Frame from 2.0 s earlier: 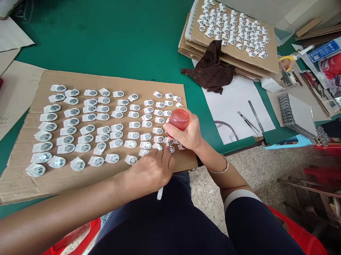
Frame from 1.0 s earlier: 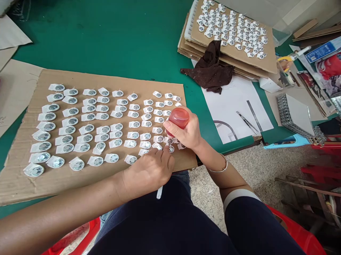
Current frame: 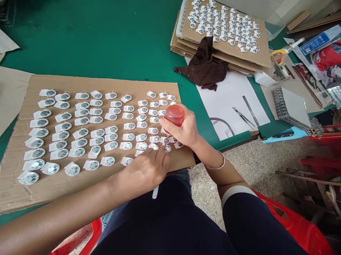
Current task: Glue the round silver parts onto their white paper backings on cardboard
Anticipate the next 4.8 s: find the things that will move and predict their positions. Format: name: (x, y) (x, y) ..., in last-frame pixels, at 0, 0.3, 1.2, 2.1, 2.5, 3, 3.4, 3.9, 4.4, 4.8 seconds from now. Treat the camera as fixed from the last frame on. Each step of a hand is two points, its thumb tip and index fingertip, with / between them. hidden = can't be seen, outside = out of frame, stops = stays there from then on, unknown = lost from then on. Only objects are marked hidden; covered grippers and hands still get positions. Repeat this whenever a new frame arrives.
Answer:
red glue squeeze bottle: (173, 118) (173, 118) (201, 139) (193, 140) (193, 142) (193, 141) (193, 141) (192, 141) (190, 142) (188, 143)
metal tweezers: (158, 180) (158, 180) hidden hidden (146, 147) (145, 144) (146, 143) (145, 141) (145, 137) (145, 136)
right hand: (159, 121)/(167, 117) (158, 123)/(167, 117) (192, 137)/(198, 132) (182, 138)/(191, 133) (182, 139)/(189, 135) (181, 139)/(188, 135) (182, 139)/(188, 135) (180, 140)/(187, 135) (178, 141)/(184, 136) (176, 143)/(183, 136)

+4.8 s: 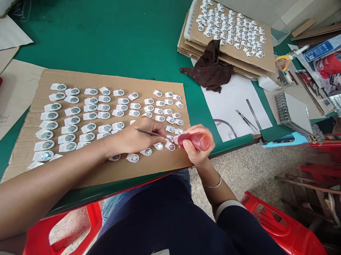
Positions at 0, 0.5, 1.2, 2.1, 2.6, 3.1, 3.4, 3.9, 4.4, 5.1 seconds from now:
red glue squeeze bottle: (194, 141) (214, 131) (202, 94) (193, 101) (182, 106) (181, 106) (181, 105) (182, 105) (183, 104) (185, 103)
metal tweezers: (152, 133) (151, 132) (153, 139) (160, 153) (165, 162) stops
left hand: (163, 139)/(166, 142) (165, 140)/(165, 140) (167, 136)/(172, 137) (163, 140)/(168, 144) (168, 144)/(171, 145) stops
right hand: (183, 141)/(190, 134) (223, 125)/(216, 124) (201, 82)/(194, 96) (183, 95)/(186, 99) (169, 108)/(176, 105) (168, 108)/(175, 104) (168, 107)/(175, 104) (169, 107)/(175, 106) (170, 105)/(177, 104) (172, 103)/(179, 103)

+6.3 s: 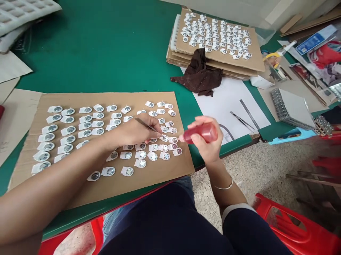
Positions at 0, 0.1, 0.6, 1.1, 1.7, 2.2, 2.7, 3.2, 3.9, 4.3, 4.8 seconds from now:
red glue squeeze bottle: (200, 133) (198, 140) (193, 140) (191, 139) (191, 139) (191, 135) (190, 136) (189, 137) (187, 139) (186, 141) (207, 116)
right hand: (192, 134)/(198, 119) (190, 140)/(195, 129) (183, 141)/(189, 132) (180, 140)/(188, 132) (181, 140)/(188, 132) (183, 136)/(188, 131) (183, 136)/(187, 131) (181, 138)/(185, 131) (179, 142)/(184, 132) (178, 144)/(183, 134) (215, 109)/(207, 109)

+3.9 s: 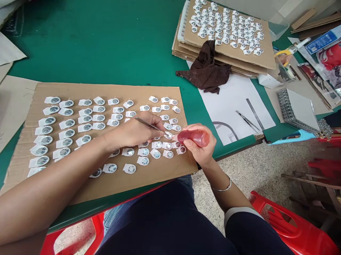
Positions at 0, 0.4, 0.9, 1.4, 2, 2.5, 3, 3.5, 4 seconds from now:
red glue squeeze bottle: (193, 138) (193, 140) (216, 114) (202, 96) (201, 97) (183, 104) (179, 106) stops
metal tweezers: (151, 126) (152, 125) (149, 124) (148, 128) (152, 131) (166, 158) stops
left hand: (164, 134)/(164, 135) (163, 134)/(163, 134) (165, 133)/(163, 133) (160, 127)/(166, 127) (163, 127)/(168, 130) (165, 140)/(167, 145) stops
right hand: (185, 141)/(191, 131) (183, 143)/(190, 132) (227, 108)/(217, 107) (206, 86)/(201, 86) (203, 88)/(199, 88) (172, 102)/(179, 102) (167, 106)/(176, 102) stops

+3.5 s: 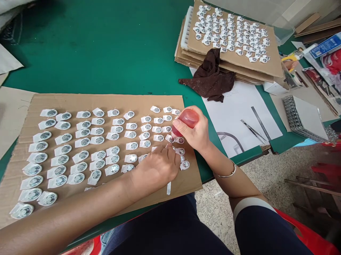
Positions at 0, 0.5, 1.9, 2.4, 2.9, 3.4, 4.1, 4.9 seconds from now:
red glue squeeze bottle: (185, 122) (186, 121) (187, 119) (189, 118) (190, 120) (196, 124) (203, 143) (201, 143)
metal tweezers: (169, 177) (170, 177) (169, 176) (164, 171) (158, 154) (156, 149) (156, 144) (153, 144)
left hand: (169, 156)/(171, 160) (169, 156)/(172, 159) (167, 156)/(169, 161) (164, 154)/(168, 156) (172, 148)/(173, 153) (169, 146)/(171, 151) (165, 145)/(170, 145) (164, 144)/(170, 146)
right hand: (173, 122)/(181, 116) (173, 121)/(182, 116) (175, 119)/(183, 113) (175, 119)/(185, 113) (175, 123)/(186, 117) (180, 132)/(191, 118) (191, 142)/(198, 136) (189, 143)/(198, 136)

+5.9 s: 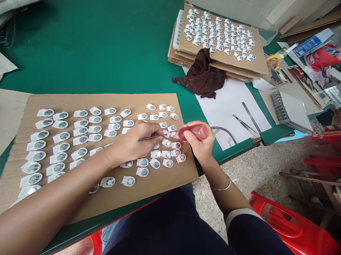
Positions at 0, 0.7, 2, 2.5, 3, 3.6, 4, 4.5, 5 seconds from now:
red glue squeeze bottle: (193, 132) (193, 132) (206, 80) (194, 94) (193, 94) (175, 108) stops
metal tweezers: (151, 137) (151, 137) (136, 118) (149, 134) (152, 133) (166, 155) stops
left hand: (161, 138)/(165, 139) (162, 138)/(165, 140) (159, 122)/(157, 121) (162, 130)/(164, 130) (162, 130)/(165, 132) (163, 141)/(166, 143) stops
right hand: (185, 131)/(189, 128) (184, 132)/(188, 128) (209, 69)/(198, 80) (193, 83)/(191, 91) (190, 87)/(189, 93) (163, 110)/(171, 106) stops

